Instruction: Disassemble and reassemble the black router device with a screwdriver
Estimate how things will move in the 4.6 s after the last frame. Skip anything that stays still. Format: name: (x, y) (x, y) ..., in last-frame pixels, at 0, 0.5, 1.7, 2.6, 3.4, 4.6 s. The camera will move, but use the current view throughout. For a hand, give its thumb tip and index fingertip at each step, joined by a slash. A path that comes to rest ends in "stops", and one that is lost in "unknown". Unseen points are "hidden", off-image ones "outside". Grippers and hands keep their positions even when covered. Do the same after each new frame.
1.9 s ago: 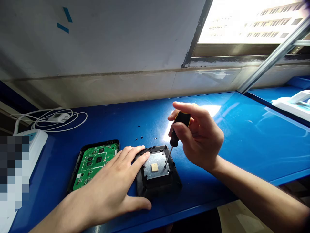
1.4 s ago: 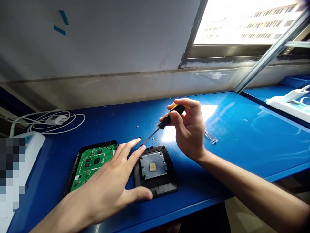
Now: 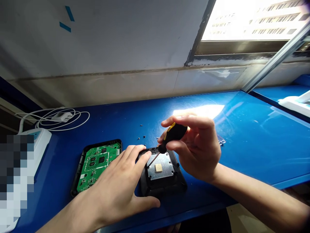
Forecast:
black and yellow screwdriver: (165, 146) (161, 147) (161, 149) (156, 149) (155, 153) (157, 159)
right hand: (165, 146)/(175, 124) (164, 147)/(175, 124) (165, 150)/(179, 127) (164, 154)/(162, 128) (162, 147)/(149, 141) (165, 162)/(143, 157)

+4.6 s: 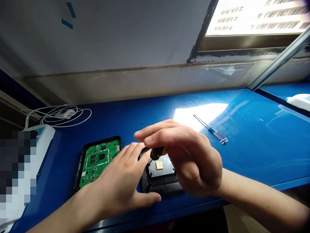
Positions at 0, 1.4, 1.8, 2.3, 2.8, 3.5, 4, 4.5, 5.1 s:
left hand: (157, 195)/(156, 159) (157, 195)/(150, 165) (157, 196)/(149, 166) (158, 198)/(149, 166) (159, 200)/(149, 167) (158, 198)/(148, 167) (160, 199)/(149, 167) (159, 199)/(148, 168) (159, 199)/(150, 165)
right hand: (165, 157)/(141, 150) (150, 165)/(142, 149) (163, 149)/(148, 147) (172, 173)/(147, 149) (156, 168)/(146, 151) (168, 151)/(152, 133) (152, 160)/(150, 141) (175, 137)/(152, 123) (159, 154)/(158, 127)

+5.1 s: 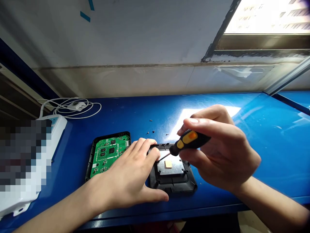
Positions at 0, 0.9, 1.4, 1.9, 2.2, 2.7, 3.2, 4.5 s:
black and yellow screwdriver: hidden (188, 118) (193, 114) (201, 111) (206, 110) (189, 128) (181, 129) (181, 129)
small black screw: (158, 162) (163, 137) (165, 140) (156, 141) (154, 141) (151, 141) (151, 141) hidden
left hand: (167, 197)/(158, 162) (162, 193)/(158, 161) (164, 193)/(162, 141) (162, 187)/(161, 141) (161, 188)/(164, 150) (161, 201)/(165, 161) (162, 192)/(165, 161) (161, 169)/(164, 149)
right hand: (178, 152)/(186, 123) (191, 110)/(203, 94) (191, 107)/(198, 95) (198, 103)/(207, 91) (203, 96)/(209, 85) (176, 118)/(175, 113) (170, 123)/(170, 115) (172, 176)/(169, 148)

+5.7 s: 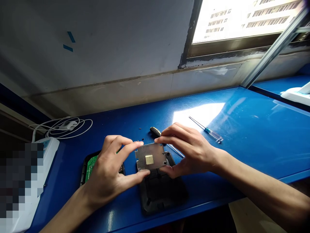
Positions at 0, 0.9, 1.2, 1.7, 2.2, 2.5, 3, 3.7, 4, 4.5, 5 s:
metal plate with yellow thermal pad: (151, 158) (152, 172) (153, 172) (150, 171) (145, 174) (148, 177) (144, 169) (148, 160) (149, 158) (152, 166) (148, 171)
left hand: (144, 162)/(142, 145) (154, 169)/(150, 149) (153, 169)/(151, 151) (150, 170)/(145, 154) (157, 180)/(146, 151) (159, 184)/(149, 154) (149, 172)/(142, 149) (144, 166)/(139, 146) (141, 165)/(139, 144) (147, 165)/(148, 147) (149, 169)/(147, 151)
right hand: (159, 166)/(157, 141) (152, 185)/(147, 157) (152, 186)/(147, 156) (149, 189)/(145, 152) (149, 193)/(145, 150) (146, 194)/(145, 154) (152, 173)/(148, 146) (157, 172)/(152, 143) (159, 171)/(155, 141) (154, 180)/(152, 149) (149, 182)/(145, 151)

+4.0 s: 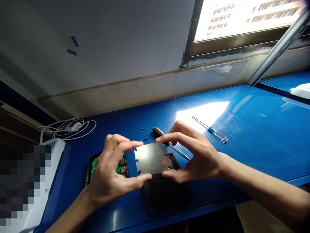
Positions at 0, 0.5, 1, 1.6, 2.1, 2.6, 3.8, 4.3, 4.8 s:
metal plate with yellow thermal pad: (152, 159) (155, 167) (152, 171) (148, 177) (146, 163) (149, 159) (160, 174) (162, 176) (162, 176)
left hand: (145, 166)/(142, 145) (150, 166)/(150, 148) (153, 169)/(150, 152) (156, 176)/(149, 151) (146, 169)/(139, 145) (143, 164)/(138, 144) (157, 180)/(156, 163) (161, 183)/(159, 166) (161, 185)/(158, 165)
right hand: (162, 172)/(158, 142) (157, 181)/(155, 150) (152, 183)/(148, 151) (147, 191)/(144, 151) (154, 175)/(152, 144) (158, 171)/(156, 142) (158, 137)/(156, 132) (158, 138)/(155, 132) (159, 136)/(160, 129)

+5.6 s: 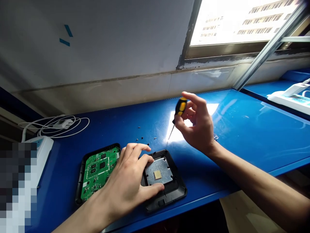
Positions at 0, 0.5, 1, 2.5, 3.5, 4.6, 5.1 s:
black and yellow screwdriver: (176, 118) (165, 124) (168, 122) (169, 130) stops
small black screw: (148, 144) (148, 144) (151, 140) (158, 161) stops
left hand: (158, 182)/(154, 165) (156, 180)/(155, 165) (153, 180)/(153, 164) (150, 171)/(152, 163) (150, 171)/(152, 163) (152, 175)/(158, 166) (152, 174)/(158, 165)
right hand: (175, 116)/(180, 95) (168, 122)/(173, 103) (171, 119)/(178, 100) (169, 123)/(169, 106) (170, 121)/(171, 106) (170, 120)/(172, 105) (168, 123)/(170, 105)

